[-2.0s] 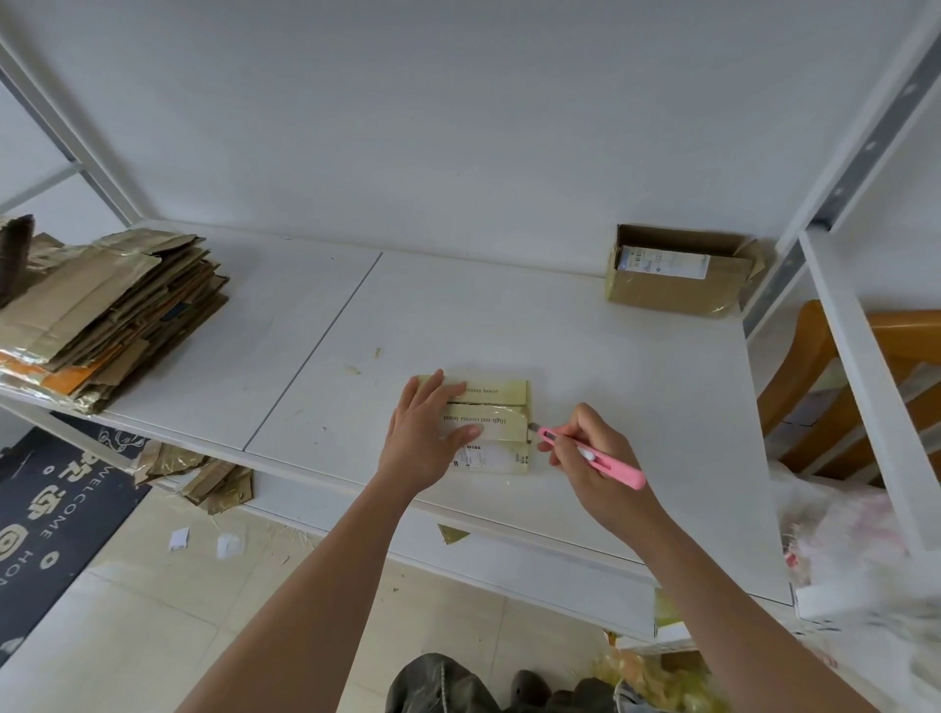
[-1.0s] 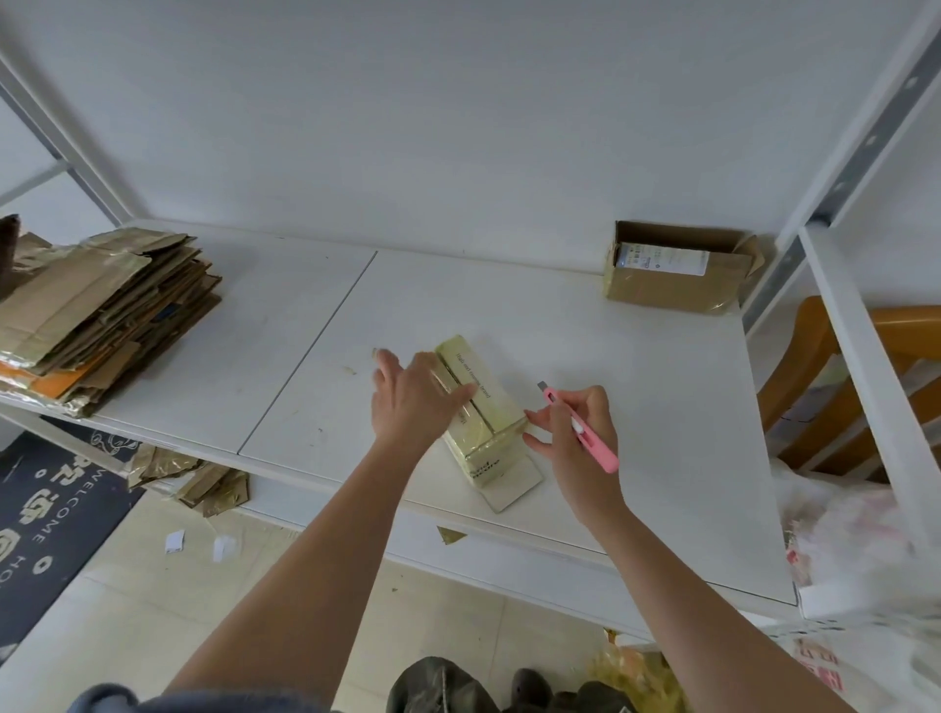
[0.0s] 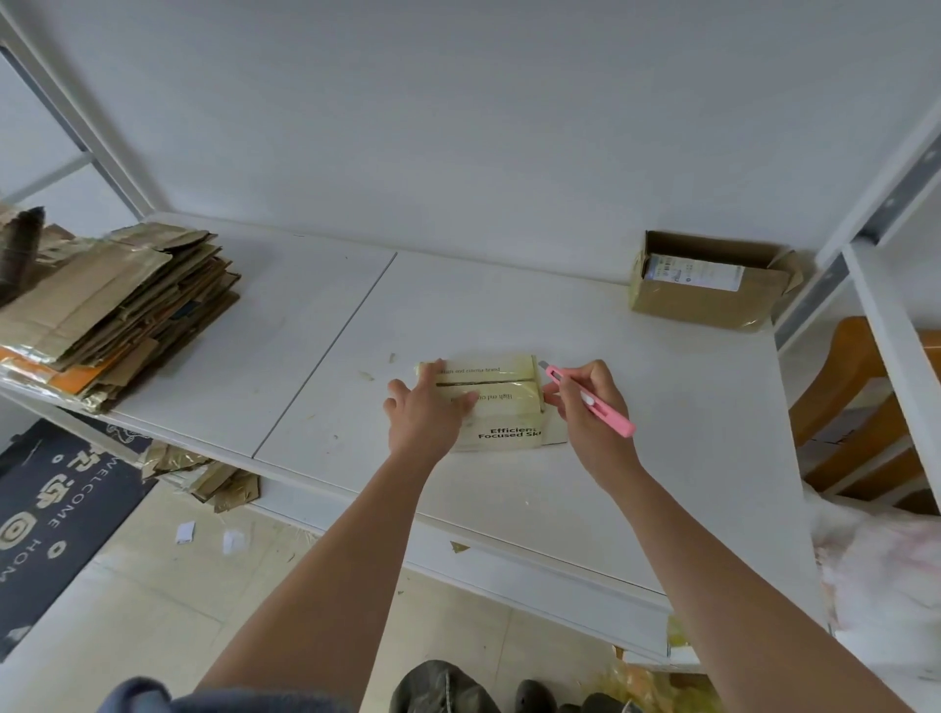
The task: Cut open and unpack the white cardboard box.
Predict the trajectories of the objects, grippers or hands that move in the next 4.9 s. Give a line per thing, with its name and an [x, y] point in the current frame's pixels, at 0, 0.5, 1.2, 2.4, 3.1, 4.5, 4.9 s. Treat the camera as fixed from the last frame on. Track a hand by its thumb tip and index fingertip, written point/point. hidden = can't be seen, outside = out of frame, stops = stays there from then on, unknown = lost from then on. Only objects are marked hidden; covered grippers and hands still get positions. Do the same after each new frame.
cream-white printed cardboard box: [485, 401] [485, 400] [485, 401] [492, 415] [495, 417] [445, 442] [451, 431]
pink utility knife: [591, 401] [582, 380] [602, 423] [600, 448] [629, 476] [596, 461] [596, 461]
left hand: [472, 386]/[440, 360] [471, 385]/[439, 359] [469, 383]/[437, 359] [468, 391]/[453, 355] [466, 397]/[451, 357] [434, 422]/[394, 400] [428, 425]/[385, 404]
right hand: [561, 380]/[562, 386] [554, 363]/[561, 375] [570, 403]/[585, 416] [565, 425]/[576, 439] [655, 458]/[622, 425] [453, 406]/[472, 417] [482, 374]/[499, 385]

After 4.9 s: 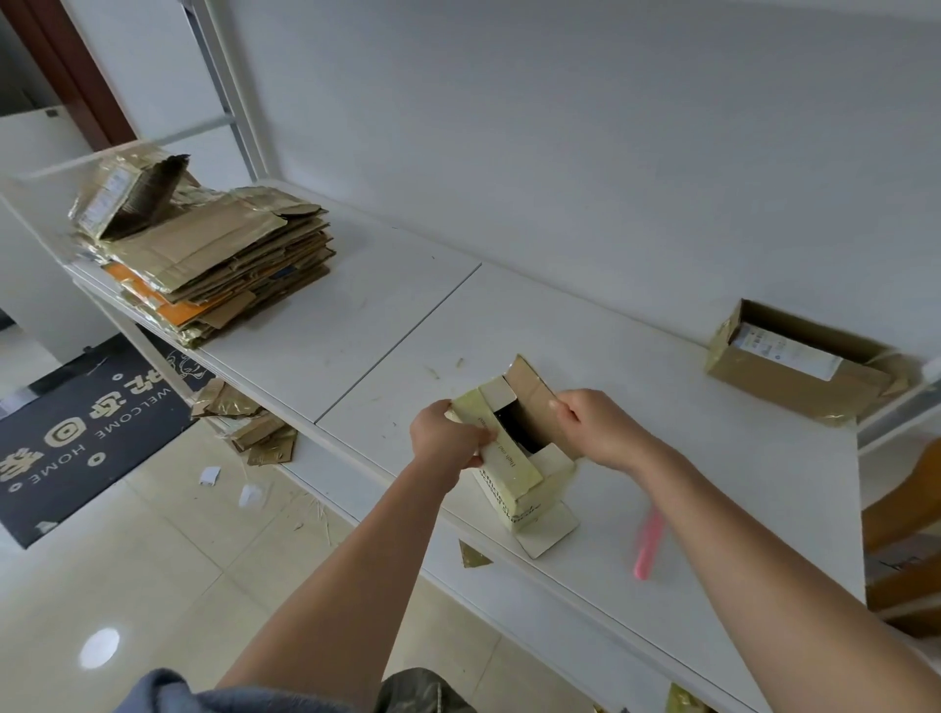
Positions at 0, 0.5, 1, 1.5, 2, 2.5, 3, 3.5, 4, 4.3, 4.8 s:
cream-white printed cardboard box: [515, 448] [520, 448] [525, 444] [544, 395] [520, 419] [500, 463] [502, 461] [377, 335] [121, 238] [64, 181] [142, 199]
left hand: [493, 437]/[453, 405] [497, 427]/[464, 395] [488, 428]/[481, 397] [505, 415]/[500, 353] [472, 391]/[467, 377] [411, 467]/[425, 468] [424, 473]/[421, 467] [303, 387]/[292, 386] [47, 286]/[34, 284] [7, 226]/outside [102, 214]/[86, 206]
right hand: [558, 401]/[576, 416] [562, 424]/[553, 407] [557, 447]/[565, 411] [568, 415]/[633, 391] [585, 437]/[570, 380] [543, 524]/[505, 490] [509, 485]/[515, 446] [414, 359]/[433, 307] [149, 241]/[163, 197] [95, 172]/[106, 136] [170, 181]/[171, 164]

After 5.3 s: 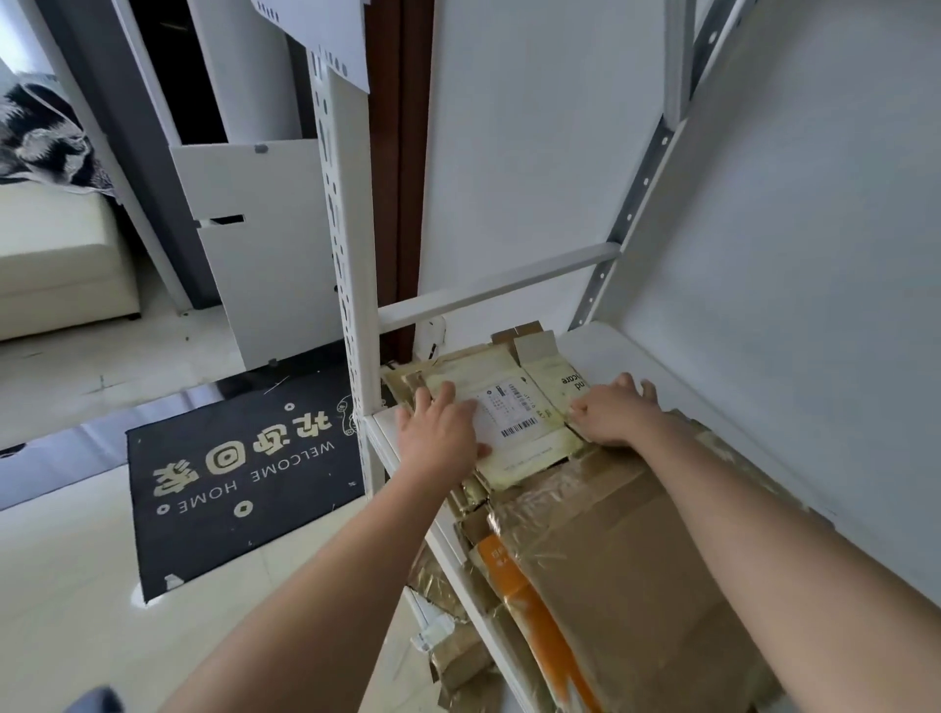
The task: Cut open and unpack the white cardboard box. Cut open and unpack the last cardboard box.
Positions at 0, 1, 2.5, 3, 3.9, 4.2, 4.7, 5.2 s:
cream-white printed cardboard box: [507, 409] [794, 622] stops
left hand: [489, 438]/[478, 394] outside outside outside outside outside outside outside
right hand: [572, 403]/[577, 417] outside unknown

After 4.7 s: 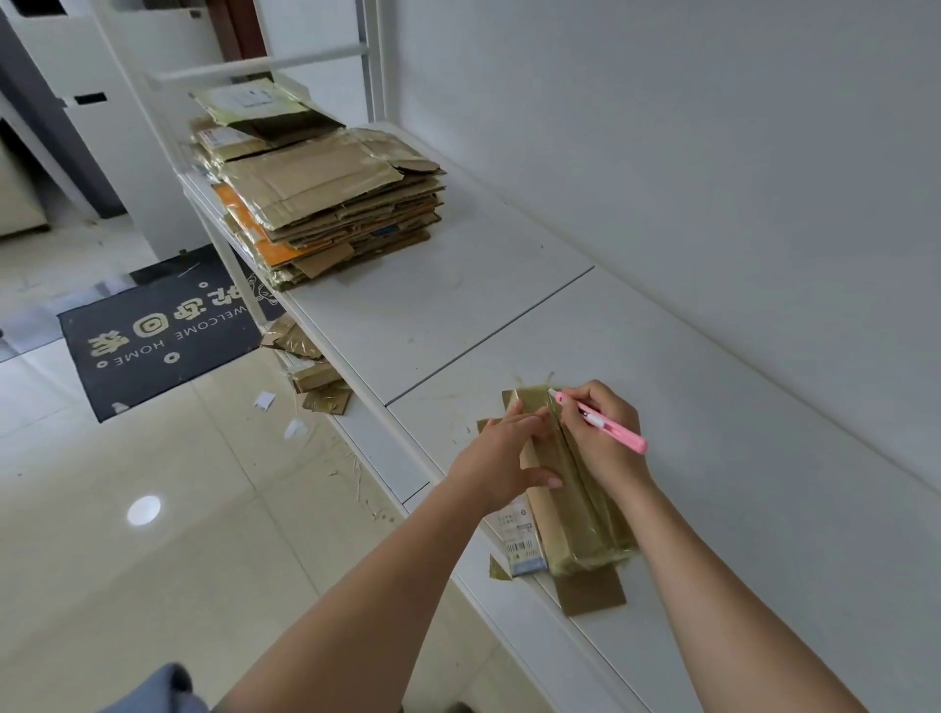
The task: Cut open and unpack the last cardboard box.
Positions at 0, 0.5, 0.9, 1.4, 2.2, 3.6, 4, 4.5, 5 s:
pink utility knife: [600, 422] [616, 461] [693, 618] [809, 649] [778, 632] [730, 623] [721, 668] [737, 695] [779, 685]
brown taped cardboard box: [562, 490] [582, 500] [596, 512] [637, 530] [638, 542] [627, 551] [627, 555] [627, 567] [624, 540]
left hand: [558, 477]/[548, 430] [556, 475]/[543, 437] [556, 472]/[546, 435] [581, 491]/[587, 444] [604, 526]/[605, 466] [580, 516]/[592, 476] [581, 518]/[592, 480] [581, 528]/[593, 488] [595, 499]/[562, 424]
right hand: [563, 398]/[563, 406] [569, 445]/[574, 456] [627, 558]/[635, 580] [747, 583]/[753, 604] [738, 567]/[729, 582] [699, 561]/[700, 590] [683, 596]/[684, 622] [688, 616]/[690, 642] [743, 604]/[735, 625]

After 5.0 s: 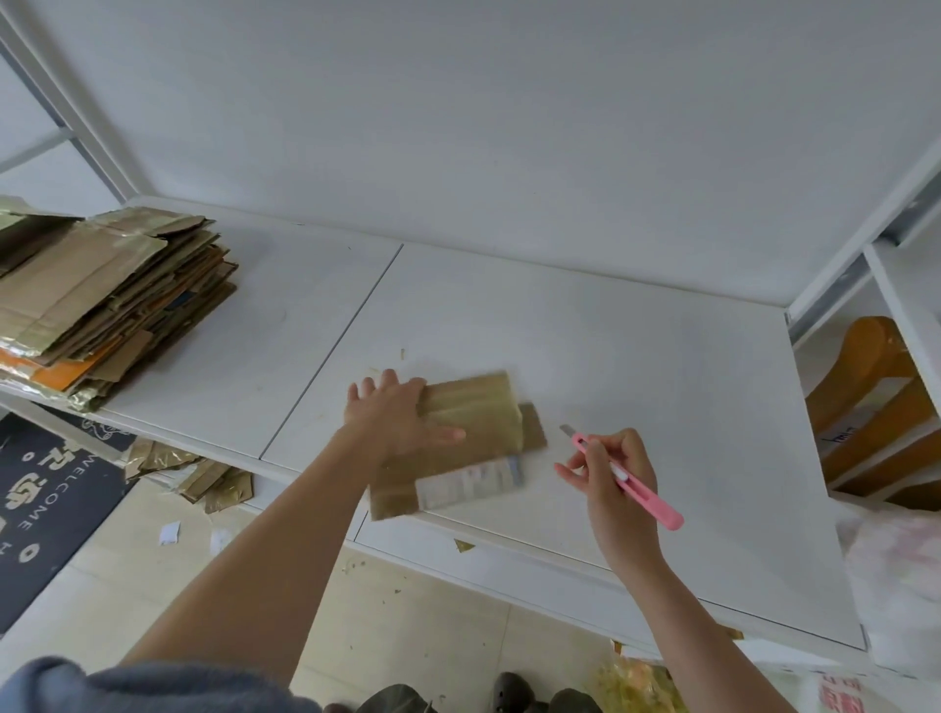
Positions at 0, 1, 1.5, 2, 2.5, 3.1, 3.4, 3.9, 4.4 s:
pink utility knife: [625, 479] [564, 448] [560, 453] [555, 442] [547, 475] [535, 509] [541, 525] [605, 476] [590, 445]
brown taped cardboard box: [448, 441] [441, 424] [429, 425] [428, 427] [427, 426] [429, 428] [430, 427] [436, 443] [431, 446]
left hand: [465, 430]/[420, 386] [447, 474]/[461, 378] [447, 453]/[442, 380] [450, 451]/[441, 379] [450, 452]/[440, 380] [449, 454]/[441, 381] [449, 453]/[442, 380] [451, 425]/[449, 402] [431, 434]/[341, 410]
right hand: [591, 440]/[590, 458] [542, 412]/[542, 424] [534, 421]/[532, 432] [534, 416]/[529, 428] [523, 445]/[525, 461] [511, 470]/[513, 484] [509, 491]/[514, 505] [619, 484]/[603, 455] [471, 429]/[455, 401]

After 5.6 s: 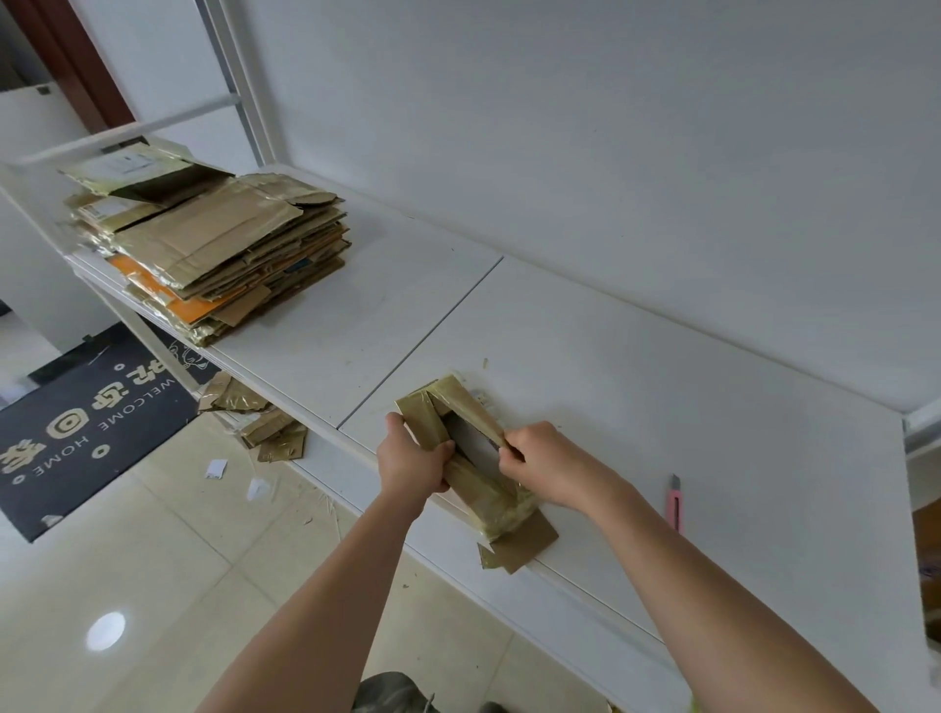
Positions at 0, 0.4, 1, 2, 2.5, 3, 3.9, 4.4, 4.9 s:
brown taped cardboard box: [470, 463] [480, 463] [510, 422] [517, 435] [533, 430] [508, 410] [539, 359] [501, 436] [481, 453]
left hand: [447, 443]/[413, 424] [453, 440]/[421, 414] [490, 405]/[479, 332] [491, 394]/[497, 327] [521, 413]/[506, 360] [486, 430]/[466, 419] [512, 394]/[477, 364] [444, 407]/[412, 393] [351, 442]/[367, 416]
right hand: [507, 447]/[526, 469] [492, 449]/[493, 438] [523, 374]/[542, 326] [559, 386]/[560, 351] [594, 376]/[589, 363] [510, 456]/[512, 441] [564, 427]/[590, 385] [582, 428]/[575, 404] [515, 487]/[506, 462]

